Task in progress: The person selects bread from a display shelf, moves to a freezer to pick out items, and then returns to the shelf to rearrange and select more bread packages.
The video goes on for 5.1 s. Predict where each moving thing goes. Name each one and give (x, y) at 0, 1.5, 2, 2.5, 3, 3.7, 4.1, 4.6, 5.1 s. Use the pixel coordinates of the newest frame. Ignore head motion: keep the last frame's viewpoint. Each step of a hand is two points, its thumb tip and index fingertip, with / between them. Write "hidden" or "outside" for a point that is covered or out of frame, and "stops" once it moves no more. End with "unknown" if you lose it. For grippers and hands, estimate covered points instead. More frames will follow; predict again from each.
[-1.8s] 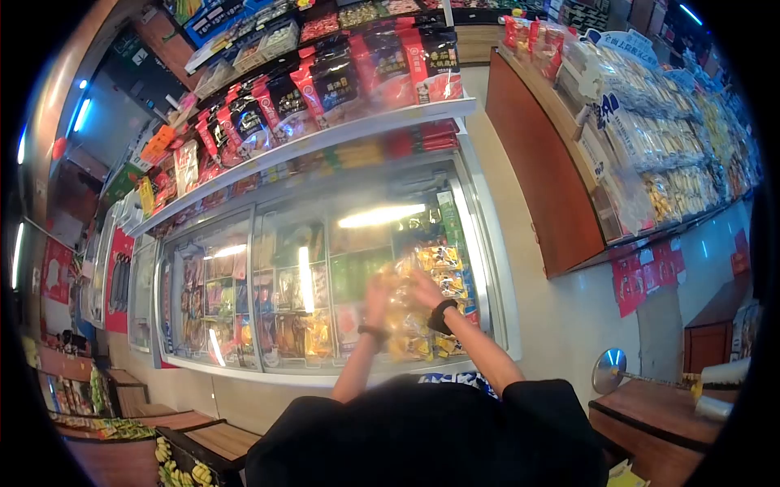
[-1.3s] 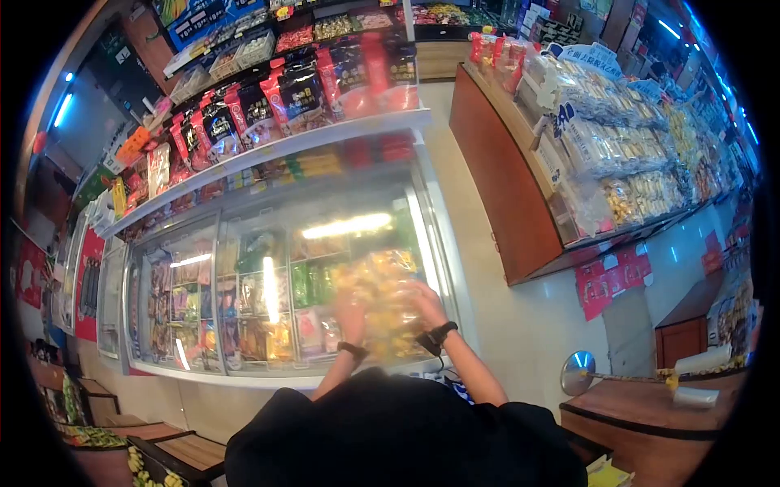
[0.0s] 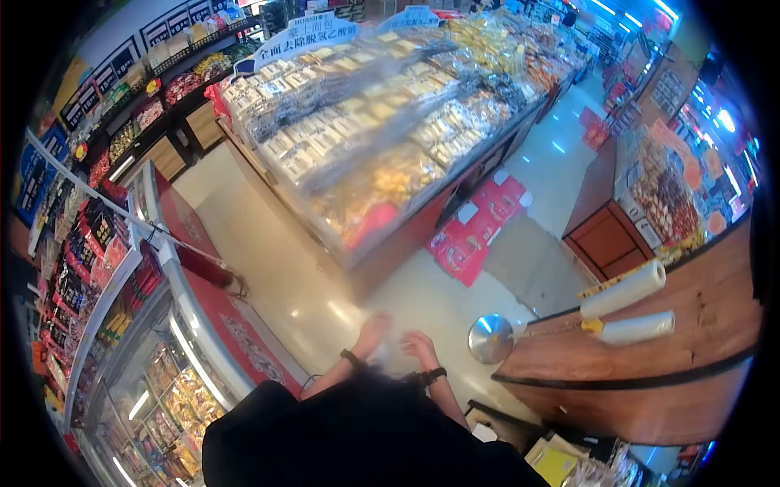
yellow wrapped bread packet: hidden (370, 206) (374, 253) (352, 369) (330, 451) outside (215, 477) (204, 463) (205, 460)
left hand: (386, 320)/(389, 317) (373, 210)/(372, 213) (372, 246)/(368, 249) (348, 377)/(349, 374) (331, 459)/(334, 456) outside outside/(204, 485) (206, 473)/(202, 469) (199, 471)/(193, 471)
right hand: (411, 336)/(406, 334) (383, 194)/(380, 199) (380, 243)/(381, 246) (341, 352)/(342, 352) (308, 442)/(309, 441) (225, 480)/(227, 481) (214, 480)/(211, 476) (203, 473)/(201, 467) (222, 464)/(223, 462)

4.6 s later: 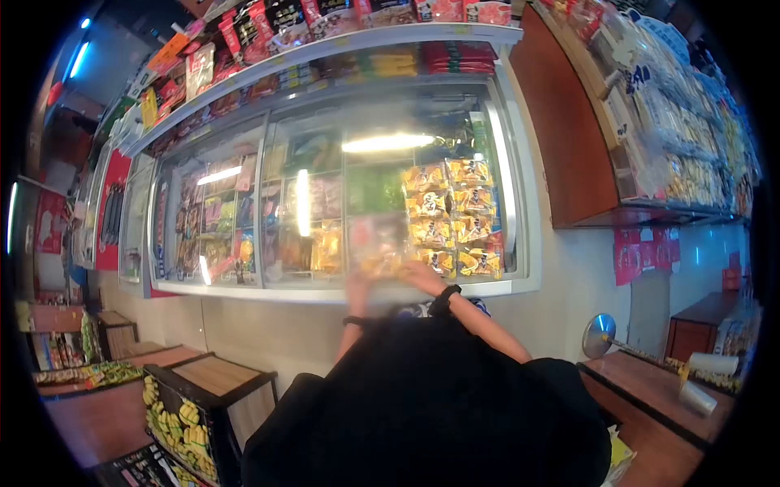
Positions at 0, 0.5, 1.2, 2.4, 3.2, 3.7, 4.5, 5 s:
yellow wrapped bread packet: (381, 265) (398, 268) stops
yellow wrapped bread packet: hidden hidden hidden hidden (659, 191) (656, 237) (582, 326) (507, 338)
left hand: (366, 279)/(361, 270) (371, 273)/(357, 268) (585, 266)/(588, 263) (667, 211)/(665, 205) (658, 190)/(652, 189) (651, 237)/(649, 241) (579, 335)/(573, 331) (508, 348)/(504, 347)
right hand: (402, 278)/(398, 270) (463, 282)/(459, 280) (598, 320)/(595, 315) (663, 212)/(659, 210) (671, 195)/(669, 197) (666, 230)/(665, 236) (589, 322)/(590, 328) (513, 332)/(510, 334)

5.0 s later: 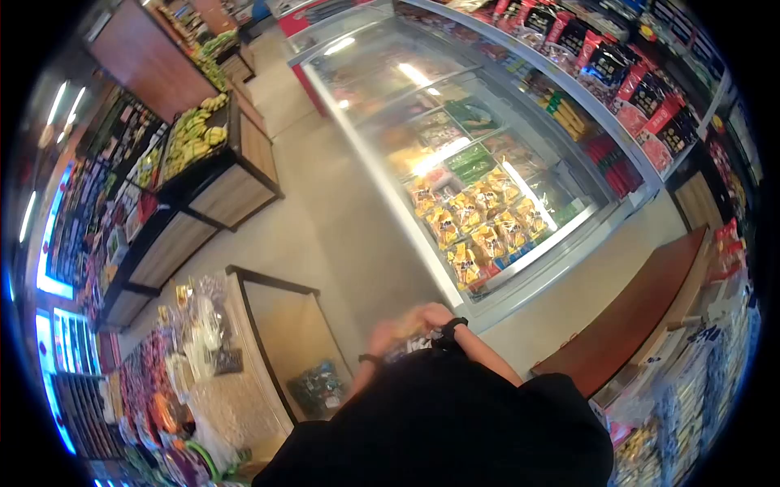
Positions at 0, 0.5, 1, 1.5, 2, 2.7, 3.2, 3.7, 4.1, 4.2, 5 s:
yellow wrapped bread packet: (409, 324) (419, 233) (430, 178) (431, 188) (429, 198) hidden hidden hidden hidden hidden hidden
left hand: (400, 328)/(400, 325) (403, 227)/(403, 226) (419, 167)/(423, 165) (422, 175)/(429, 169) (412, 198)/(416, 197) (468, 388)/(466, 391) (475, 436)/(473, 433) (571, 454)/(569, 456) (632, 445)/(632, 446) (634, 421)/(636, 419) (640, 413)/(637, 410)
right hand: (418, 318)/(414, 320) (434, 246)/(433, 241) (433, 183)/(437, 180) (431, 199)/(438, 198) (425, 249)/(428, 244) (434, 424)/(440, 422) (468, 457)/(471, 455) (550, 457)/(548, 451) (598, 446)/(598, 440) (616, 446)/(615, 441) (637, 432)/(637, 429)

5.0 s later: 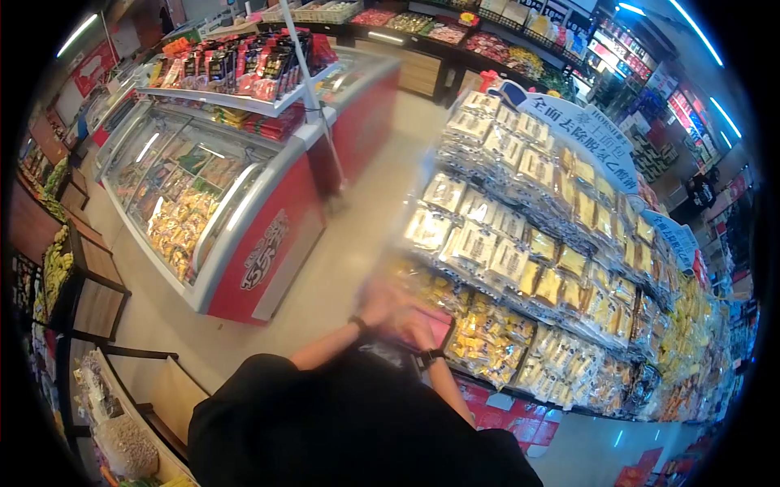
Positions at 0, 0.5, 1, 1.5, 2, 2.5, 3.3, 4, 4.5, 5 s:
yellow wrapped bread packet: hidden hidden (338, 352) (338, 352) (338, 352) (338, 352) (332, 349) (318, 354) (307, 345) (209, 319)
left hand: (395, 299)/(394, 298) (362, 342)/(366, 336) (252, 384)/(254, 387) (277, 378)/(273, 377) (283, 356)/(268, 350) (279, 348)/(271, 346) (280, 350)/(271, 349) (277, 345)/(271, 345) (270, 355)/(270, 357) (185, 325)/(196, 323)
right hand: (407, 321)/(407, 318) (354, 338)/(355, 338) (350, 368)/(352, 368) (325, 342)/(325, 344) (332, 348)/(335, 345) (336, 350)/(340, 348) (329, 350)/(336, 344) (319, 356)/(327, 356) (310, 348)/(316, 349) (222, 323)/(227, 320)

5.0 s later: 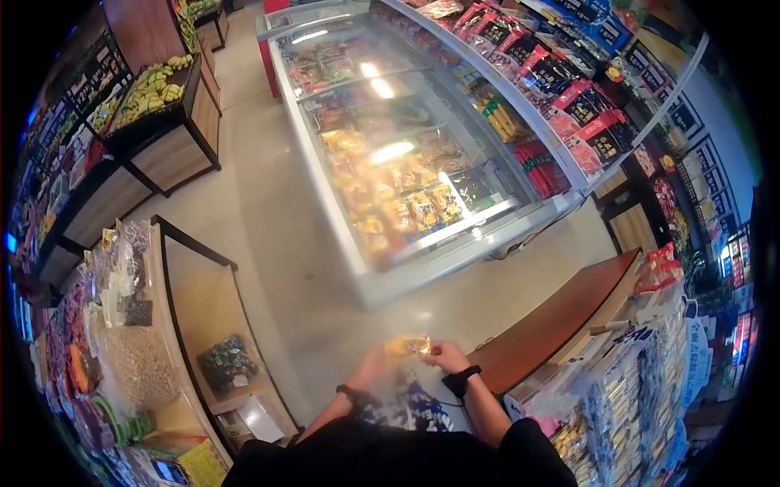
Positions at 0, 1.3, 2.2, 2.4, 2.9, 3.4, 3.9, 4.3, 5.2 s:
yellow wrapped bread packet: (409, 347) (362, 145) (363, 149) hidden hidden hidden hidden hidden hidden
left hand: (393, 352)/(398, 349) (347, 154)/(352, 153) (359, 132)/(360, 133) (314, 153)/(309, 151) (310, 234)/(306, 228) (351, 341)/(357, 335) (424, 415)/(432, 416) (460, 450)/(468, 444) (531, 477)/(527, 474)
right hand: (425, 359)/(428, 357) (369, 174)/(373, 172) (372, 166)/(372, 168) (378, 180)/(379, 180) (352, 289)/(354, 287) (368, 391)/(370, 388) (445, 477)/(447, 473) (476, 461)/(475, 458) (530, 458)/(527, 455)

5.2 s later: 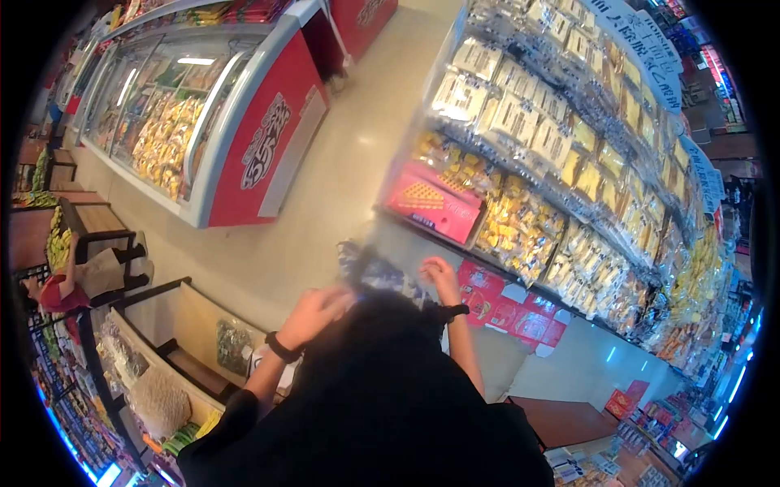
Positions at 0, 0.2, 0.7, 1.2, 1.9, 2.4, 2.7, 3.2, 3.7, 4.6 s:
yellow wrapped bread packet: hidden hidden (489, 182) (484, 178) (387, 261) (251, 323) (218, 318) (165, 288) (124, 232) (118, 147)
left hand: (350, 306)/(348, 302) (342, 273)/(348, 269) (454, 213)/(456, 195) (489, 186)/(479, 181) (378, 273)/(372, 256) (236, 339)/(235, 332) (200, 335)/(202, 333) (152, 304)/(156, 306) (108, 243)/(111, 244) (104, 154)/(107, 154)
right hand: (431, 267)/(425, 264) (445, 240)/(439, 238) (491, 189)/(496, 182) (483, 195)/(486, 188) (387, 245)/(380, 246) (264, 304)/(265, 303) (229, 293)/(229, 294) (172, 265)/(173, 265) (138, 218)/(139, 216) (131, 139)/(132, 138)

